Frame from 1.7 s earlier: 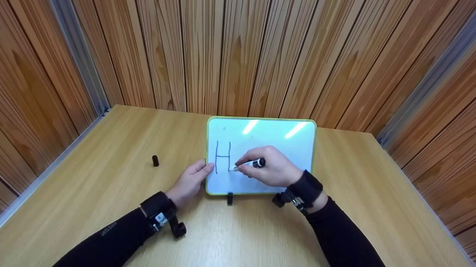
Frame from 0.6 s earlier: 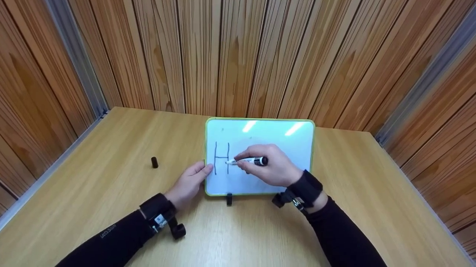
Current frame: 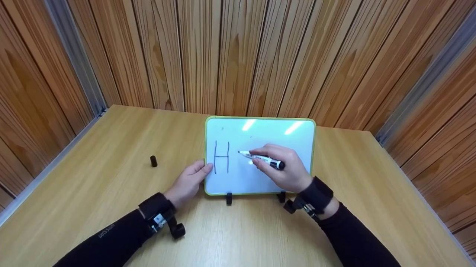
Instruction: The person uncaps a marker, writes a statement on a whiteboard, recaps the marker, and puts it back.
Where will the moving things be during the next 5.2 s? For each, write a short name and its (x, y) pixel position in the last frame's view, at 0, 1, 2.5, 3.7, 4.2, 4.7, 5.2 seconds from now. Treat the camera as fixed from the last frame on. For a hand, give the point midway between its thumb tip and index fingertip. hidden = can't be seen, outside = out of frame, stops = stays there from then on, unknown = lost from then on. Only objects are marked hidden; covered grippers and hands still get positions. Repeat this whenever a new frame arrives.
black and white marker: (263, 159) (262, 163) (261, 164) (260, 166) (262, 164) (257, 166) (254, 172)
right hand: (255, 159) (255, 162) (253, 163) (252, 166) (254, 162) (249, 165) (246, 173)

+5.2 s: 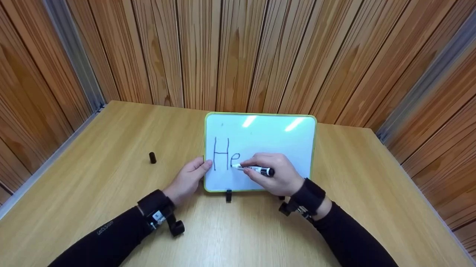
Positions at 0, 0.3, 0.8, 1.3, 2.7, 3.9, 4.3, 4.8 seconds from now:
black and white marker: (254, 169) (256, 169) (260, 167) (266, 158) (265, 155) (262, 165) stops
right hand: (246, 170) (249, 170) (252, 167) (258, 155) (257, 154) (254, 165) stops

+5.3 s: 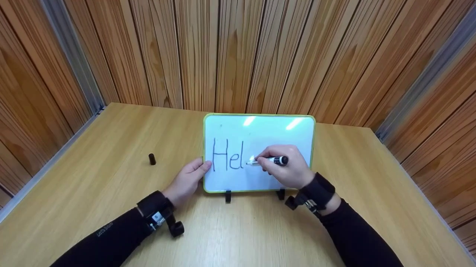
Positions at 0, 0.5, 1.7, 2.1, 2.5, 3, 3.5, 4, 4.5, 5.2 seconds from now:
black and white marker: (268, 161) (271, 153) (271, 149) (270, 150) (269, 154) (268, 158) (267, 162) (267, 163) (271, 161) (275, 156)
right hand: (260, 162) (263, 152) (264, 146) (264, 148) (262, 153) (260, 158) (259, 163) (258, 165) (263, 163) (269, 157)

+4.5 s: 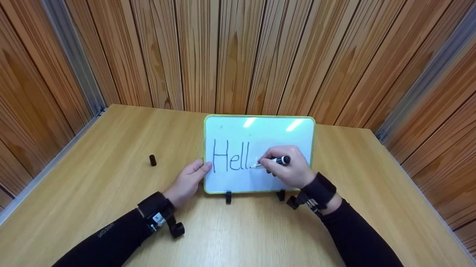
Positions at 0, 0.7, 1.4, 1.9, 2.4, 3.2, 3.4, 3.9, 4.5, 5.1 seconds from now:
black and white marker: (271, 162) (275, 157) (274, 157) (271, 160) (271, 163) (276, 157) (275, 157) (273, 156) (285, 157) (289, 157)
right hand: (264, 164) (269, 157) (268, 157) (263, 162) (265, 163) (270, 157) (269, 156) (266, 155) (279, 154) (284, 156)

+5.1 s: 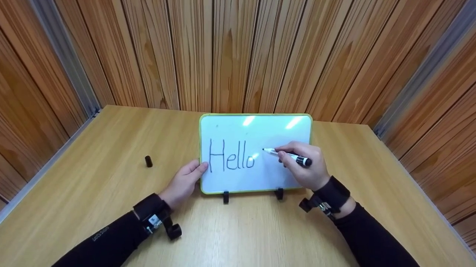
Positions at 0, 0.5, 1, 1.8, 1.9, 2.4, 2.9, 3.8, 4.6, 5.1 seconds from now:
black and white marker: (287, 156) (286, 157) (284, 158) (285, 163) (286, 162) (289, 156) (290, 159) (293, 155) (299, 156) (298, 155)
right hand: (282, 154) (280, 155) (278, 156) (279, 162) (279, 161) (283, 154) (283, 158) (287, 153) (295, 154) (293, 153)

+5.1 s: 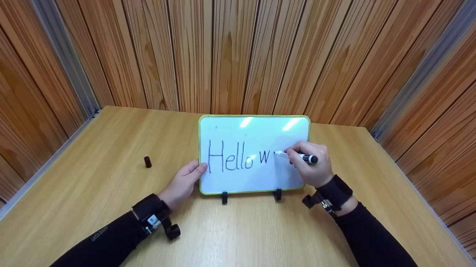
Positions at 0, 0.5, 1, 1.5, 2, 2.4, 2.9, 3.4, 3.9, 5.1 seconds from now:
black and white marker: (296, 156) (292, 158) (292, 160) (296, 157) (294, 156) (300, 153) (302, 155) (305, 157) (303, 157) (299, 164)

